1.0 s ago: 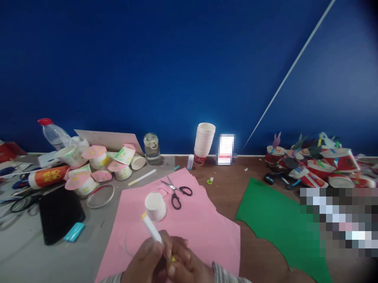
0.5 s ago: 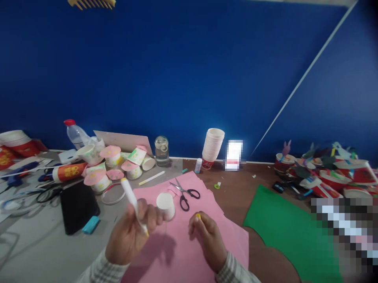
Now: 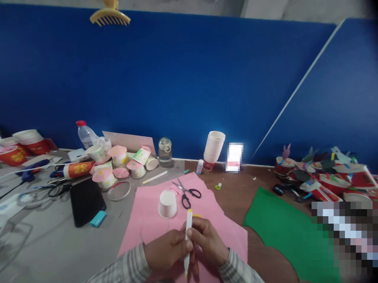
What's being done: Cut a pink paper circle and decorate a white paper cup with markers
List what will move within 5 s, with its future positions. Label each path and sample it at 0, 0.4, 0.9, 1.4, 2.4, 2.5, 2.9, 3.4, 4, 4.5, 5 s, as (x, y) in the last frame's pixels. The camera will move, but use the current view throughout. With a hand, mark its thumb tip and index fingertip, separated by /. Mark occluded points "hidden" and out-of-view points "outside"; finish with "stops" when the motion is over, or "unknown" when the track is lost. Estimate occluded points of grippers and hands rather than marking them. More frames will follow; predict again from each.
white paper cup with green drawings: (167, 204) (167, 204) (169, 202) (171, 208) (181, 211) (181, 211) (178, 213) stops
white marker with yellow ends: (188, 240) (213, 204) (211, 212) (195, 224) (198, 217) (197, 217) (200, 218) (202, 218) (205, 218) (203, 214) (202, 213)
left hand: (195, 242)/(198, 265) (150, 197)/(153, 188) (170, 208)/(168, 187) (167, 204)/(176, 203) (182, 230)/(173, 191) (181, 230)/(173, 191) (184, 228)/(178, 194) (185, 217)/(184, 200) (183, 217)/(183, 197) (183, 217)/(184, 199) (183, 218)/(185, 200)
right hand: (188, 231)/(186, 231) (215, 201)/(215, 204) (207, 210)/(200, 204) (185, 235)/(187, 213) (190, 224)/(190, 206) (190, 225)/(191, 206) (191, 227)/(193, 208) unknown

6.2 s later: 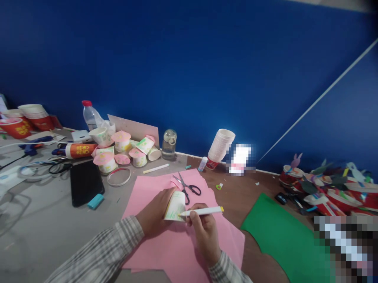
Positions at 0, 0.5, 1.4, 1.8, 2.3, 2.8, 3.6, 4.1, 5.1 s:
left hand: (181, 210)/(185, 201) (182, 211)/(185, 202) (181, 211)/(186, 200) (182, 212)/(186, 199) (182, 218)/(185, 194) (182, 216)/(185, 195) (185, 221)/(186, 198) (186, 223)/(186, 194) (183, 222)/(184, 191)

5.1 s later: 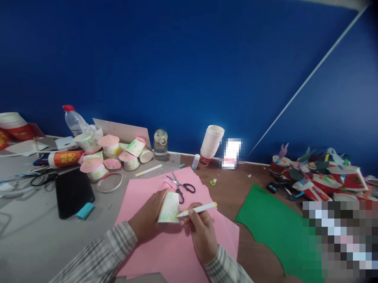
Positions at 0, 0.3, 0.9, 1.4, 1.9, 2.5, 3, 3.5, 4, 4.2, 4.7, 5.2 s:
left hand: (177, 223)/(176, 191) (174, 218)/(176, 190) (176, 221)/(176, 190) (175, 218)/(175, 191) stops
right hand: (191, 208)/(190, 211) (198, 203)/(195, 206) (193, 206)/(192, 209) (197, 204)/(194, 206) (191, 212)/(188, 212) (189, 212)/(186, 214) (189, 211)/(185, 212) (190, 211)/(187, 213) (189, 212)/(185, 214) (189, 212)/(186, 214) (190, 211)/(186, 212) (191, 209)/(187, 212)

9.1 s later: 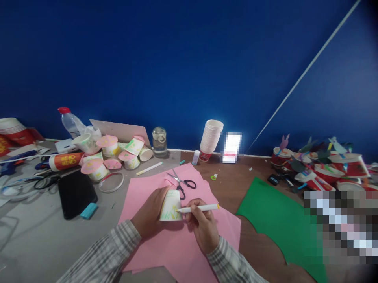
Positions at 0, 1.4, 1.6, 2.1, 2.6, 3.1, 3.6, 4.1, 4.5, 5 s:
white marker with yellow ends: (198, 208) (198, 208) (198, 208) (201, 209) (197, 213) (192, 217) (194, 219) (193, 218) (191, 218) (205, 212)
left hand: (178, 214)/(178, 190) (179, 214)/(178, 190) (178, 214)/(178, 189) (179, 215)/(179, 191) (176, 212)/(172, 185) (177, 215)/(173, 186) (174, 226)/(168, 185) (178, 218)/(169, 184) (179, 228)/(169, 185) (180, 217)/(176, 189)

